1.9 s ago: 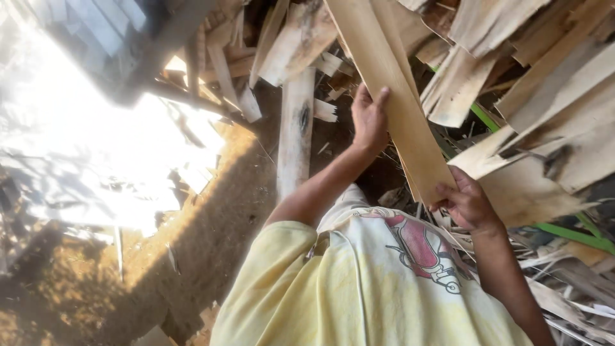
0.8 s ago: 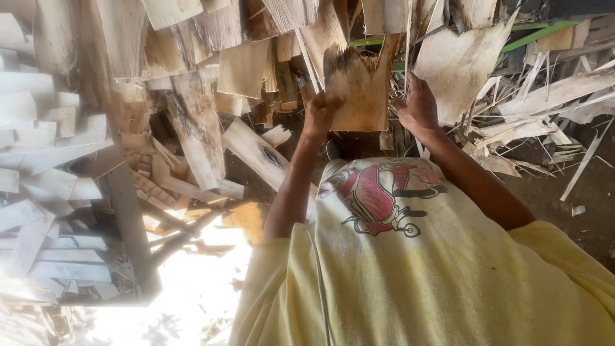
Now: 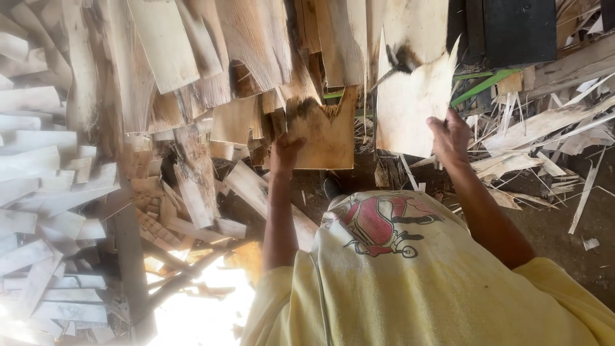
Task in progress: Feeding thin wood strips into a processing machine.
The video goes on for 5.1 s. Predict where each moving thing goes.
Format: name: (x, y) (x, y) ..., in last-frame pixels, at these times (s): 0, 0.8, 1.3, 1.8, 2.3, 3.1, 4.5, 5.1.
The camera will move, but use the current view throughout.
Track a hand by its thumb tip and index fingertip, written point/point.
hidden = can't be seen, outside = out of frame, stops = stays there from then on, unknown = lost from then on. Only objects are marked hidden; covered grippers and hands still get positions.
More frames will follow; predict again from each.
pale squarish veneer piece with jagged edge: (413, 108) (407, 118) (419, 131) (381, 151) (429, 112) (452, 54) (449, 52) (452, 48)
green cutter lever with black grip: hidden hidden hidden outside outside outside (585, 43) (595, 40)
left hand: (304, 141)/(303, 141) (361, 134)/(345, 113) (350, 114)/(340, 87) (339, 116)/(332, 95) (338, 136)/(325, 130) (399, 48)/(388, 40) (411, 81)/(405, 80) (420, 64)/(415, 65)
right hand: (433, 118)/(439, 124) (437, 100)/(434, 103) (450, 115)/(449, 114) (383, 124)/(378, 133) (421, 123)/(420, 123) (584, 88)/(521, 89) (521, 129)/(527, 113) (535, 131)/(544, 104)

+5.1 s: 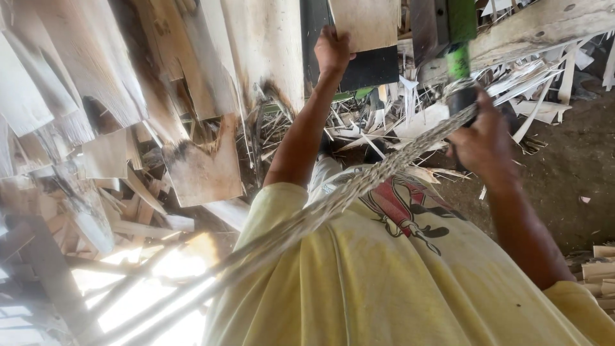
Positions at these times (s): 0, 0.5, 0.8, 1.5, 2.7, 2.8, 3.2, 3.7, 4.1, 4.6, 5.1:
pale squarish veneer piece with jagged edge: (365, 21) (337, 23) (333, 12) (357, 11) (336, 89) (300, 71) hidden hidden hidden hidden hidden
green cutter lever with black grip: (458, 60) (432, 82) (432, 81) (426, 84) (436, 62) (442, 60) (456, 57) (427, 72) (437, 63) (464, 56) (464, 56)
left hand: (344, 34)/(340, 35) (331, 32)/(299, 13) (358, 37)/(334, 18) (348, 24)/(333, 17) (313, 92)/(305, 74) (282, 97)/(276, 83) (149, 50)/(100, 51) (301, 116)/(263, 86) (244, 96)/(218, 87) (240, 114)/(244, 111) (234, 150)/(235, 149)
right hand: (450, 128)/(462, 93) (424, 134)/(437, 111) (424, 137)/(434, 114) (416, 137)/(432, 112) (428, 115)/(439, 94) (432, 115)/(445, 99) (446, 120)/(460, 109) (413, 123)/(423, 110) (443, 116)/(439, 110) (302, 128)/(300, 120) outside

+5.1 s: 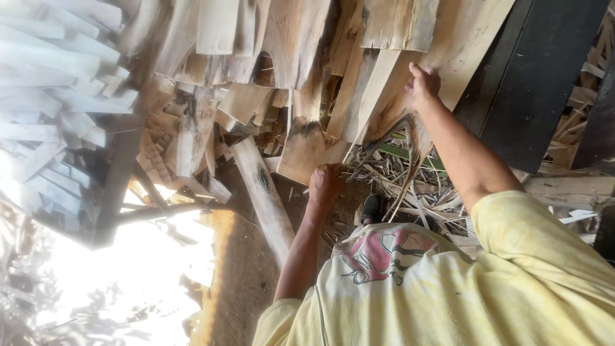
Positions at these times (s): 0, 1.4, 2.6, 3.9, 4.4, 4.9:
green cutter lever with black grip: (608, 217) (608, 217) (541, 204) (602, 187) (540, 185) outside
long tan veneer sheet with dark stain: (399, 21) (499, 143) (510, 137) (466, 109) (468, 102) (471, 98)
left hand: (345, 170)/(344, 169) (450, 167)/(452, 169) (505, 141)/(498, 143) (438, 84)/(430, 83) (440, 79)/(431, 79) (432, 107)/(435, 101)
right hand: (412, 64)/(422, 67) (498, 214)/(497, 214) (501, 242)/(526, 231) (543, 238)/(584, 219) (496, 229)/(522, 220) (546, 233)/(563, 224)

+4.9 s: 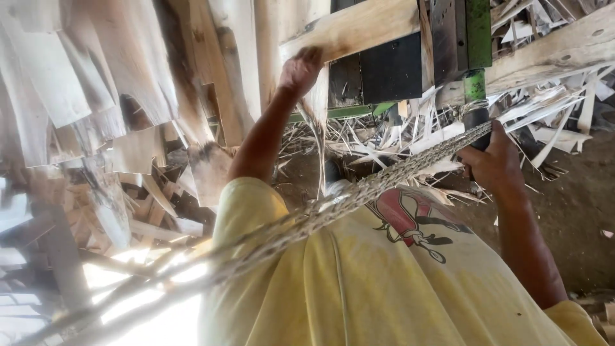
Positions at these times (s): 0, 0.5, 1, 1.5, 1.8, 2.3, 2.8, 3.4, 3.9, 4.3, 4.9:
green cutter lever with black grip: (475, 85) (486, 81) (447, 95) (458, 83) (436, 95) (451, 124) (451, 124) (451, 124) (441, 106) (423, 97) (422, 95)
long tan veneer sheet with dark stain: (357, 27) (373, 30) (391, 42) (397, 41) (391, 35) (339, 60) (310, 98) (335, 79) (375, 58) (384, 45) (390, 52)
left hand: (322, 59)/(320, 52) (350, 31)/(357, 31) (382, 35)/(370, 10) (379, 21)/(379, 26) (382, 28)/(366, 10) (335, 80)/(334, 75) (295, 107)/(288, 89) (330, 114)/(327, 99) (368, 69)/(358, 52) (373, 45)/(361, 15) (368, 40)/(367, 29)
right hand: (459, 149)/(476, 129) (455, 146)/(478, 116) (432, 149)/(453, 119) (447, 146)/(470, 113) (427, 143)/(440, 125) (426, 142)/(419, 129) (355, 150)/(354, 142) (354, 136)/(354, 124) (434, 148)/(447, 123) (419, 147)/(436, 109) (422, 140)/(446, 109)

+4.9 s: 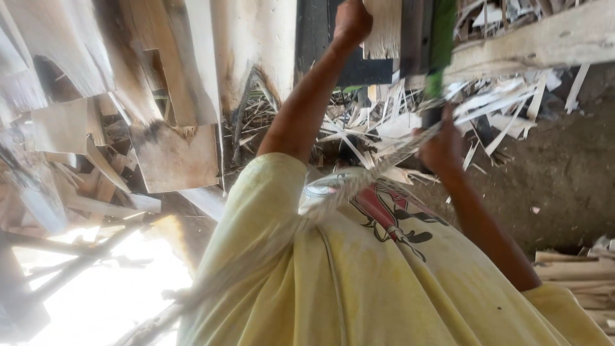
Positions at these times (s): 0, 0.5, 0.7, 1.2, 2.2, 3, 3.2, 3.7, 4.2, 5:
long tan veneer sheet with dark stain: (382, 27) (355, 10) (329, 6) (334, 9) outside (179, 138) (42, 188) hidden hidden hidden
long pale veneer sheet with narrow tail: hidden hidden hidden hidden hidden hidden hidden (216, 58) (216, 58) (208, 22)
left hand: (360, 12)/outside (344, 18)/(332, 11) (295, 17)/(274, 22) outside/(286, 1) (287, 6)/(273, 10) (204, 164)/(198, 147) (68, 209)/(64, 188) (208, 165)/(200, 151) (203, 165)/(204, 171) (208, 164)/(205, 172)
right hand: (416, 127)/(443, 95) (415, 132)/(434, 106) (418, 137)/(430, 107) (413, 129)/(434, 111) (413, 125)/(423, 107) (248, 144)/(242, 136) (169, 181)/(166, 163) (273, 159)/(277, 145) (256, 129)/(262, 122) (219, 74)/(241, 65)

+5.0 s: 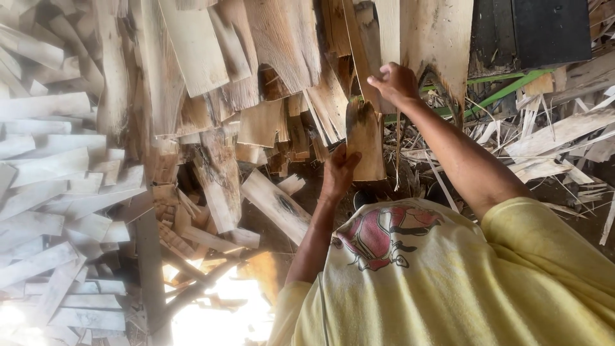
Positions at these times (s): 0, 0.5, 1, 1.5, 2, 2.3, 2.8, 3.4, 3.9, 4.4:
green cutter lever with black grip: hidden hidden hidden hidden outside outside outside outside outside (604, 65)
long pale veneer sheet with narrow tail: (380, 34) (376, 25) outside outside outside outside (529, 1) (515, 7) (514, 14) (516, 4)
left hand: (359, 154)/(354, 162) (357, 155)/(354, 161) (341, 158)/(338, 164) (371, 141)/(362, 117) (443, 26)/(433, 38) (509, 30)/(492, 25) (501, 59)/(485, 48) (485, 37)/(475, 26) (483, 34)/(472, 22) (489, 30)/(478, 21)
right hand: (367, 82)/(381, 77) (379, 80)/(396, 67) (440, 16)/(442, 19) (448, 61)/(446, 63) (561, 123)/(553, 120) (585, 149)/(575, 152) outside outside outside (569, 123)/(574, 105)

